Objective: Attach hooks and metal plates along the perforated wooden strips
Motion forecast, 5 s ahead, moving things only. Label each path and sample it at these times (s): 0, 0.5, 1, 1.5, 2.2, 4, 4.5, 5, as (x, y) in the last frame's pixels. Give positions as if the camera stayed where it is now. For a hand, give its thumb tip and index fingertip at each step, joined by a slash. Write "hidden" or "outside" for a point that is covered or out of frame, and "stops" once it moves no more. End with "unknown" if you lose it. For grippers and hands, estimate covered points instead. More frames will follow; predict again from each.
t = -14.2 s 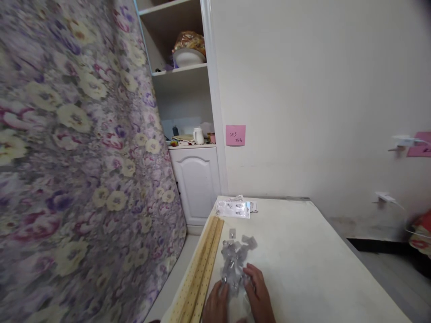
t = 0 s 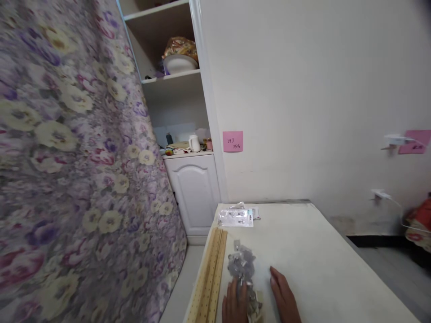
pile of metal plates and hooks: (243, 274) (249, 290) stops

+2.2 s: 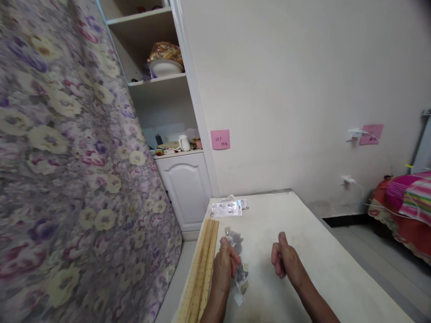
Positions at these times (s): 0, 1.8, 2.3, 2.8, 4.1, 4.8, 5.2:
perforated wooden strip: hidden hidden (292, 310) (300, 316) (298, 314) (288, 310) (288, 310)
white adhesive hook: hidden hidden hidden hidden (253, 284) (244, 305) (247, 321)

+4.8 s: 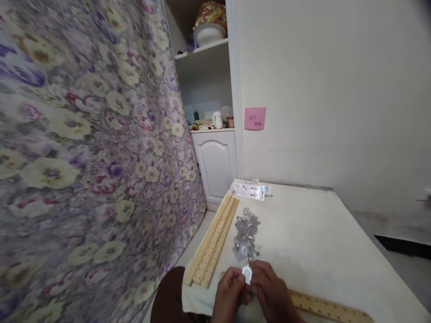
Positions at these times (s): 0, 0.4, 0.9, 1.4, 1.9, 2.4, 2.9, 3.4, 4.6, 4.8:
white adhesive hook: (247, 274) (247, 286) (249, 282) (249, 284) (245, 292) (244, 293) (232, 281) stops
left hand: (245, 273)/(245, 281) (247, 280)/(243, 290) (250, 280)/(248, 286) (254, 287)/(250, 276) (249, 293)/(248, 290) (244, 295)/(242, 307) (229, 280)/(231, 295) (225, 281)/(226, 290) (230, 287)/(231, 294) (230, 288)/(231, 294)
right hand: (259, 284)/(249, 287) (259, 272)/(256, 271) (255, 282)/(257, 287) (253, 283)/(254, 289) (248, 288)/(251, 293) (246, 286)/(247, 290) (237, 276)/(235, 279) (238, 271)/(235, 276) stops

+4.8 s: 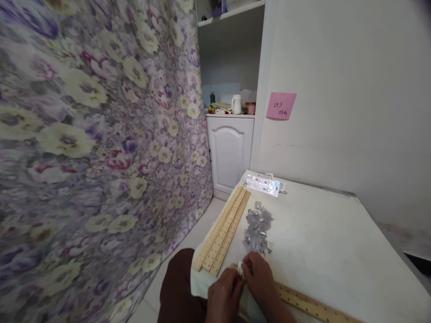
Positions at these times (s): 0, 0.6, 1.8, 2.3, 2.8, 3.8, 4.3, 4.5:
perforated wooden strip: (290, 296) (290, 296) (290, 296) (290, 296) (305, 296) stops
left hand: (241, 281)/(241, 286) (240, 282)/(243, 274) (241, 281)/(244, 274) (238, 281)/(243, 273) (235, 285)/(237, 269) (234, 277)/(235, 261) stops
right hand: (248, 266)/(245, 267) (246, 266)/(245, 267) (245, 267)/(245, 267) (245, 268)/(244, 266) (271, 285)/(268, 272) (279, 274)/(271, 264) (274, 261)/(268, 264) (279, 266)/(271, 260)

